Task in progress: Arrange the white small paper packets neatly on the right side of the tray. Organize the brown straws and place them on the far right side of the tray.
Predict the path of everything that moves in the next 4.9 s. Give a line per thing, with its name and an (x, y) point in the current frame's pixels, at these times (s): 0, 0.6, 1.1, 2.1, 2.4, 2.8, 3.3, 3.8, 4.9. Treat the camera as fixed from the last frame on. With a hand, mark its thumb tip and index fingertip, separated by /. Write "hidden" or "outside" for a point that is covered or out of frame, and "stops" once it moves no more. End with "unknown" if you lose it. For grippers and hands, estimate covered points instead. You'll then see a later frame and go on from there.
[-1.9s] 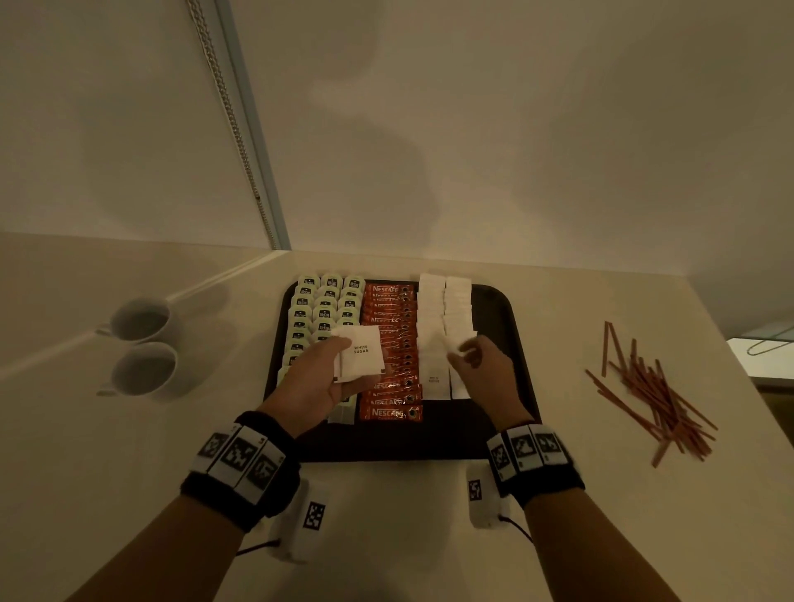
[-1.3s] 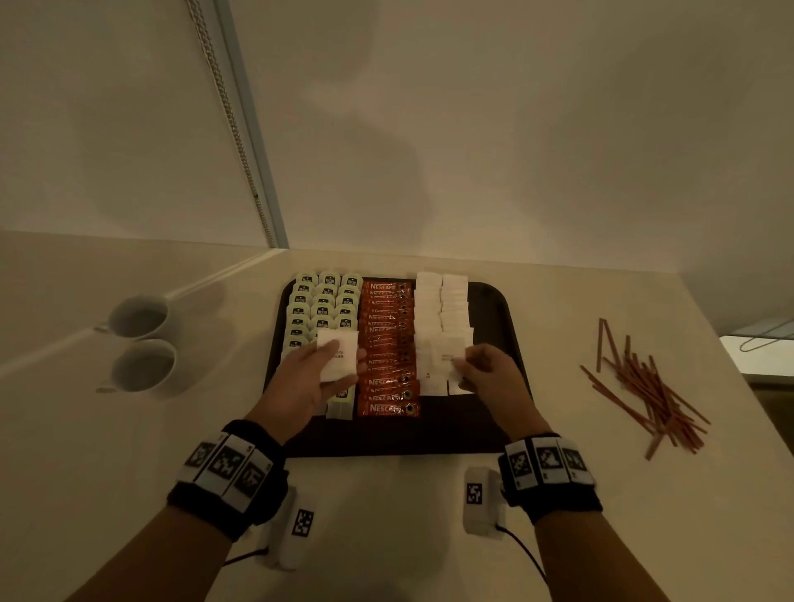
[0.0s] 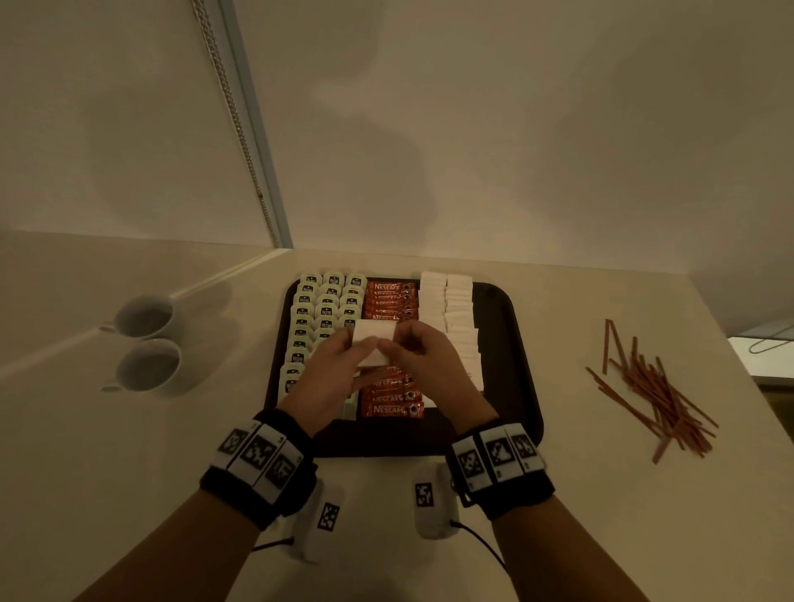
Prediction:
white sugar packet: (373, 338) (476, 387) (468, 389) stops
left hand: (375, 337)/(384, 326) (266, 425)/(280, 424) (227, 464)/(242, 462) (200, 485)/(212, 487) (186, 488)/(199, 486) unknown
right hand: (382, 342)/(388, 345) (488, 390)/(490, 383) (471, 384)/(489, 373) (462, 327)/(482, 320) (465, 322)/(476, 314) unknown

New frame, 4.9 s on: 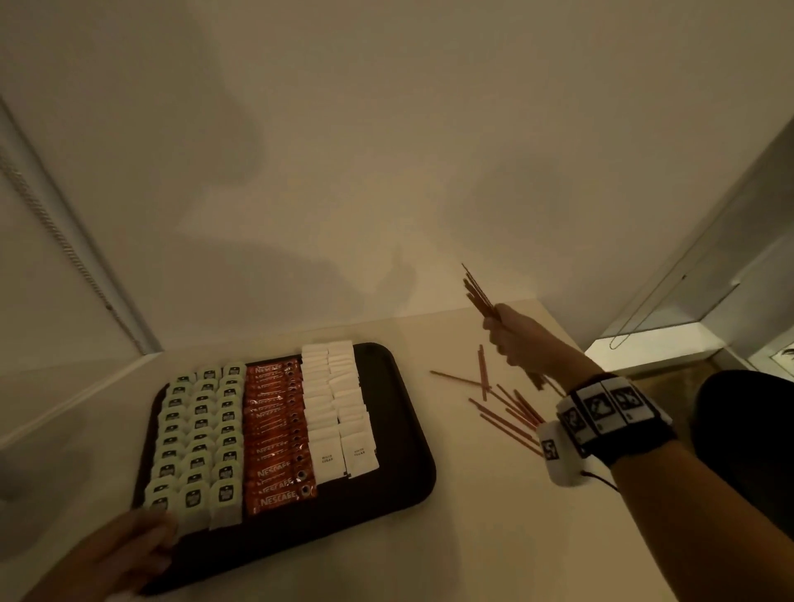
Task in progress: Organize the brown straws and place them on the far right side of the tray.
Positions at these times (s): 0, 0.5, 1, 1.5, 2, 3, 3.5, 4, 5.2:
large bunch of brown straws: hidden (259, 233) (194, 277) (182, 327) (181, 338) (198, 388) (204, 381) (207, 358) hidden

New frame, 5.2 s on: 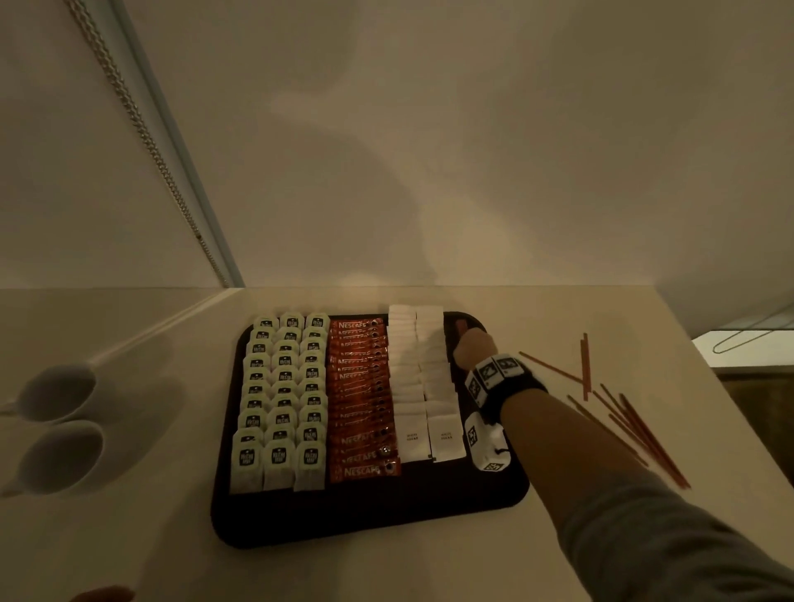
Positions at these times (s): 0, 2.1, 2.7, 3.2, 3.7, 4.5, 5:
small bunch of brown straws: (636, 429) hidden hidden (593, 319) (455, 303) (424, 340) (391, 350)
three brown straws: (581, 371) (581, 371) (581, 371) (581, 371) (581, 371) (581, 371) (564, 355)

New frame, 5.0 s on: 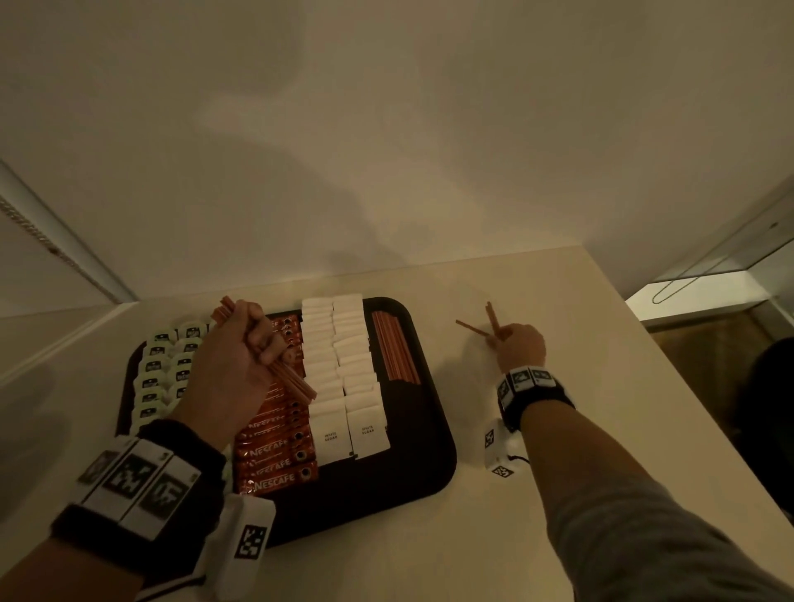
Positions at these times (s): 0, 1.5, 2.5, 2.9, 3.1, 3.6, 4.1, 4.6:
small bunch of brown straws: (267, 351) (206, 367) (67, 502) (103, 480) (135, 424) (191, 396) (379, 284) hidden
left hand: (245, 298)/(263, 315) (202, 313)/(237, 321) (119, 401)/(117, 425) (138, 398)/(142, 431) (138, 365)/(180, 388) (194, 396)/(196, 386) (107, 468)/(134, 458) unknown
right hand: (486, 337)/(498, 339) (216, 407)/(215, 375) outside/(4, 402) outside/(30, 384) (59, 389)/(104, 330) (162, 347)/(156, 373) (359, 256)/(351, 268) unknown

